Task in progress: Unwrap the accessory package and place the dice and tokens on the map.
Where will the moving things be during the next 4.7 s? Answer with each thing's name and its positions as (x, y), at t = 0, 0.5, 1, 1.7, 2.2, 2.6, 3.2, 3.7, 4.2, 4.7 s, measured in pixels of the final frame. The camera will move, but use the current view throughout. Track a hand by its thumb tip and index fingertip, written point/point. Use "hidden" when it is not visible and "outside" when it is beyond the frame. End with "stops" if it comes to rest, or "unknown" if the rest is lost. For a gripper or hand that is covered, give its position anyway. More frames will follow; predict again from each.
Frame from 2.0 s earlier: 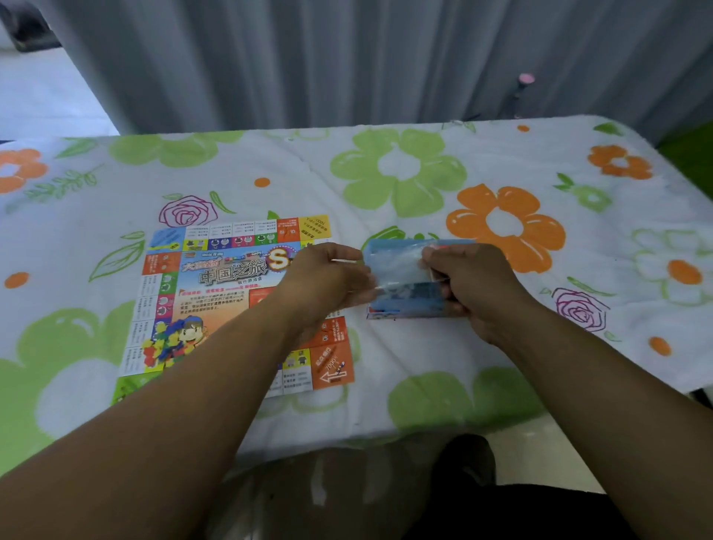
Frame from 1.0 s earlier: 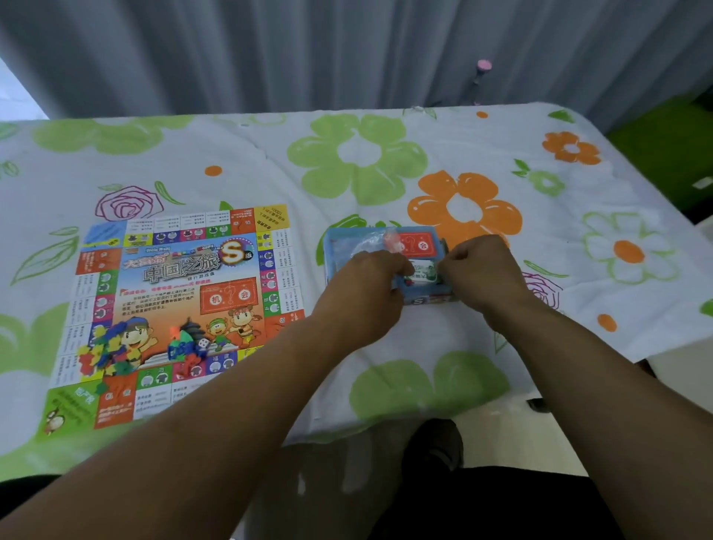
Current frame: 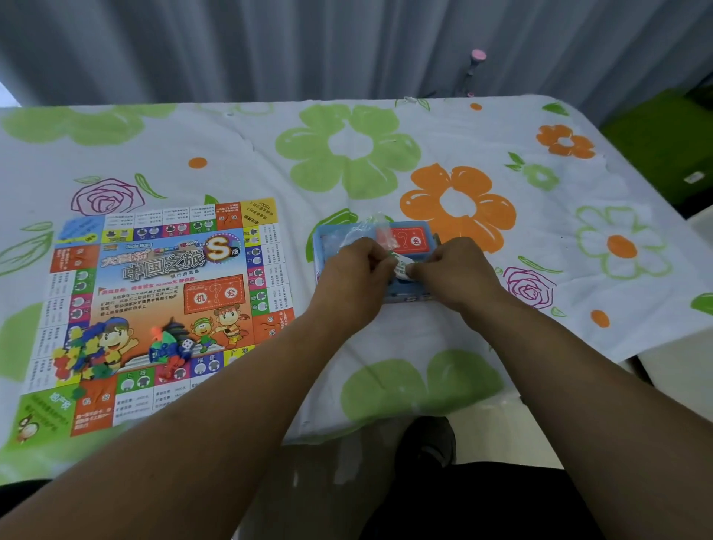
green and white card stack: (402, 266) (406, 264) (406, 249) (251, 242) (120, 257) (84, 268) stops
left hand: (391, 256)/(388, 264) (383, 263)/(382, 250) (384, 259)/(390, 251) (227, 253)/(228, 234) (97, 271)/(85, 261) (54, 278)/(54, 275) (19, 275)/(49, 278) (88, 234)/(100, 238) (267, 227)/(275, 214) (376, 253)/(394, 219)
right hand: (404, 267)/(419, 269) (416, 262)/(425, 270) (423, 242)/(425, 248) (270, 242)/(272, 240) (139, 253)/(157, 254) (121, 268)/(115, 267) (112, 276)/(120, 266) (187, 248)/(187, 252) (317, 203)/(319, 203) (423, 236)/(425, 238)

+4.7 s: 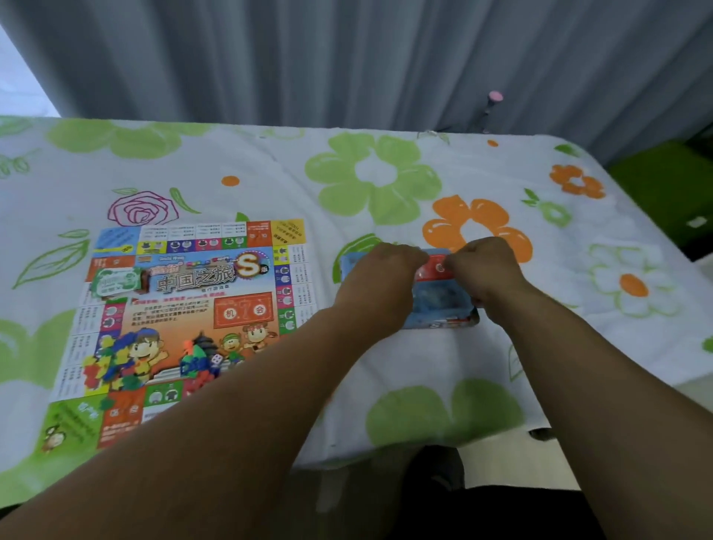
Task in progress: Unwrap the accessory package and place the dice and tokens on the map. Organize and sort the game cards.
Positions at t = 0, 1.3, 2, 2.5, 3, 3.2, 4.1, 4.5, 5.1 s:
red card stack: (436, 267) (409, 269) (415, 257) (421, 243) (308, 244) (265, 253) (248, 280) (235, 279) (235, 279)
left hand: (406, 280)/(424, 248) (398, 265)/(384, 258) (394, 267)/(387, 261) (408, 270)/(393, 244) (290, 264)/(284, 244) (241, 274)/(236, 252) (214, 266)/(207, 269) (313, 271)/(305, 231) (399, 331)/(376, 240)
right hand: (450, 266)/(452, 268) (422, 268)/(432, 270) (434, 260)/(440, 258) (441, 247)/(451, 245) (325, 249)/(332, 246) (279, 257)/(285, 252) (266, 262)/(269, 272) (331, 238)/(343, 246) (453, 270)/(472, 277)

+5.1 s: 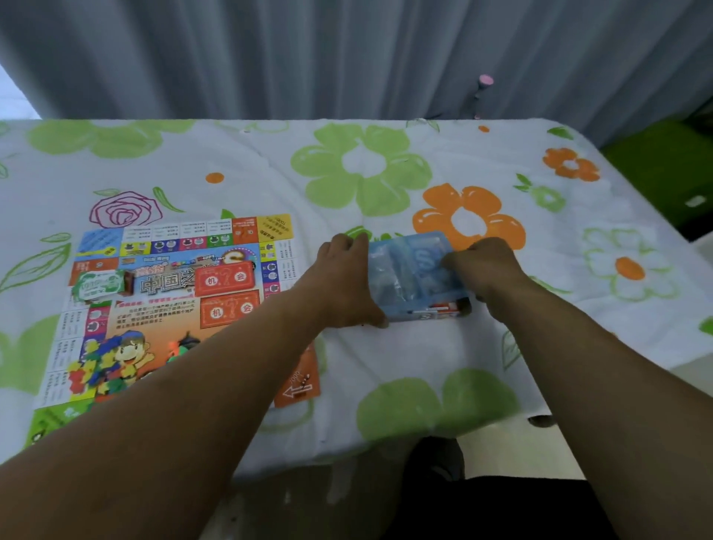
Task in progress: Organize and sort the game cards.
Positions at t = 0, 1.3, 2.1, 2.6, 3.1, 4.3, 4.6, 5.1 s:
blue plastic tray: (414, 273) (536, 272) (533, 275) (520, 271) hidden hidden hidden hidden
cardboard game box: (418, 311) (407, 285) (425, 293) (441, 294) stops
left hand: (388, 325)/(363, 232) (446, 336)/(441, 264) (459, 327)/(449, 239) (474, 326)/(467, 230) (480, 327)/(471, 228) (472, 325)/(460, 222) (472, 318)/(460, 212) (472, 316)/(455, 228)
right hand: (442, 260)/(462, 266) (551, 259)/(558, 269) (534, 252)/(534, 266) (509, 252)/(491, 266) (488, 271)/(478, 277) (480, 286)/(483, 266) (479, 268)/(482, 268) (477, 260)/(479, 271)

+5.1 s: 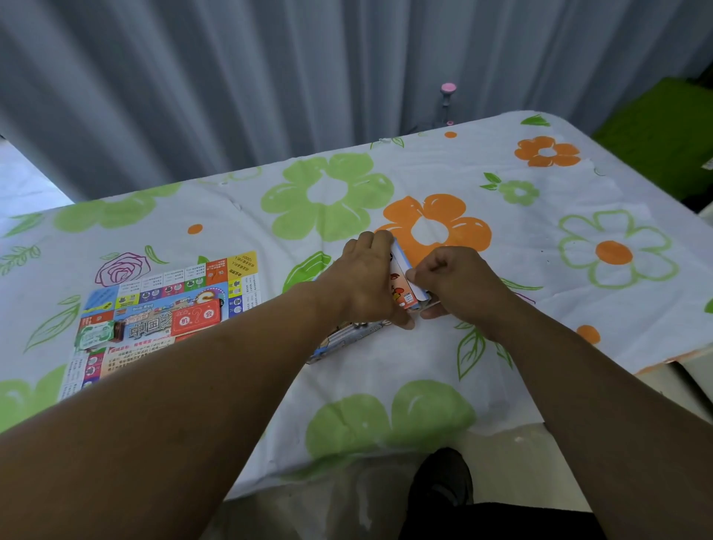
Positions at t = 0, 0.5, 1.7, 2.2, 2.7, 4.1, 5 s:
cardboard game box: (368, 307) (367, 308) (393, 287) (384, 287) (409, 282) stops
left hand: (412, 327)/(392, 242) (412, 328)/(394, 232) (362, 324)/(335, 269) (340, 327)/(314, 283) (243, 345)/(214, 300) (166, 345)/(175, 329) (156, 327)/(151, 308)
right hand: (407, 271)/(415, 281) (403, 280)/(415, 282) (437, 277)/(441, 283) (414, 270)/(421, 273) (285, 300)/(299, 301) (214, 304)/(214, 306) (198, 304)/(202, 299)

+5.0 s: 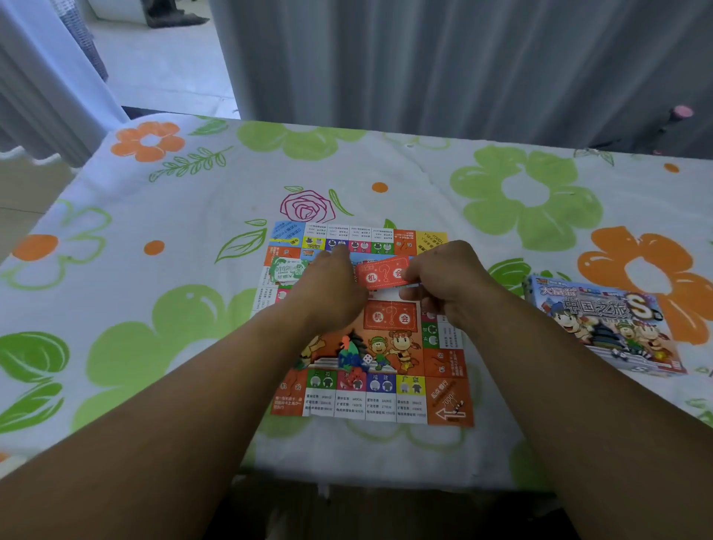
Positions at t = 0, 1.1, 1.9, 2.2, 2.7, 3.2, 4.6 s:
red card stack: (382, 273) (389, 300) (360, 303) (364, 304) (360, 308) (336, 285) (357, 296)
red game card: hidden hidden (382, 281) (380, 277) (388, 271) (403, 301) (400, 313)
left hand: (365, 286)/(357, 263) (365, 299)/(385, 285) (353, 279)/(356, 285) (349, 301)/(355, 286) (356, 284)/(361, 288) (320, 276)/(326, 274) (344, 276)/(352, 278)
right hand: (409, 276)/(410, 271) (424, 295)/(429, 295) (396, 284)/(405, 280) (396, 278)/(404, 276) (409, 270)/(418, 268) (420, 301)/(427, 294) (409, 265)/(413, 256)

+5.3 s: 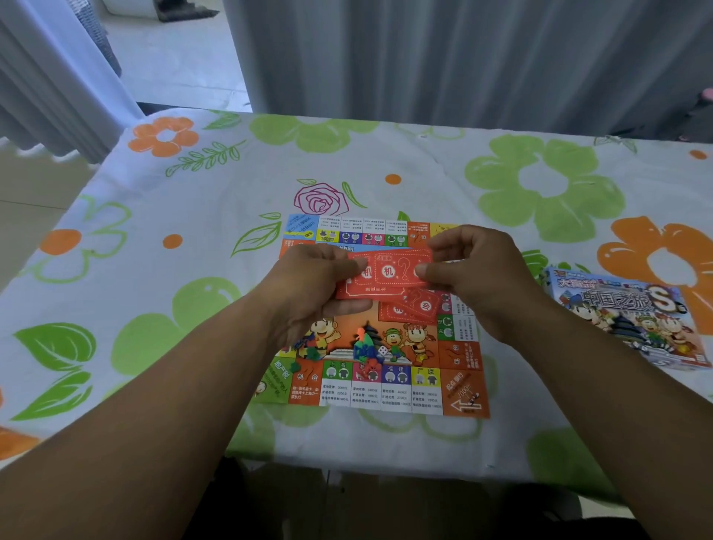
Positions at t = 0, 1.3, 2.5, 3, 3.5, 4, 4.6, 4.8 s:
red card stack: (365, 284) (364, 285) (348, 261) (360, 254) (359, 266) (376, 272) (372, 277) (381, 275)
red game card: (401, 268) (414, 301) (414, 301) hidden hidden hidden hidden hidden
red game card: hidden (394, 267) (426, 265) (414, 300) stops
red game card: hidden hidden hidden (371, 270) (405, 254) (401, 248) (408, 264) (414, 251)
left hand: (365, 260)/(361, 268) (367, 261)/(366, 268) (335, 256)/(337, 255) (356, 268)/(354, 255) (351, 254)/(356, 259) (359, 256)/(361, 264) (372, 250)/(370, 263) (363, 267)/(368, 262)
right hand: (415, 270)/(428, 249) (412, 267)/(421, 263) (442, 267)/(455, 252) (411, 249)/(414, 270) (424, 249)/(432, 244) (427, 252)/(426, 245) (419, 260)/(427, 243) (428, 248)/(435, 236)

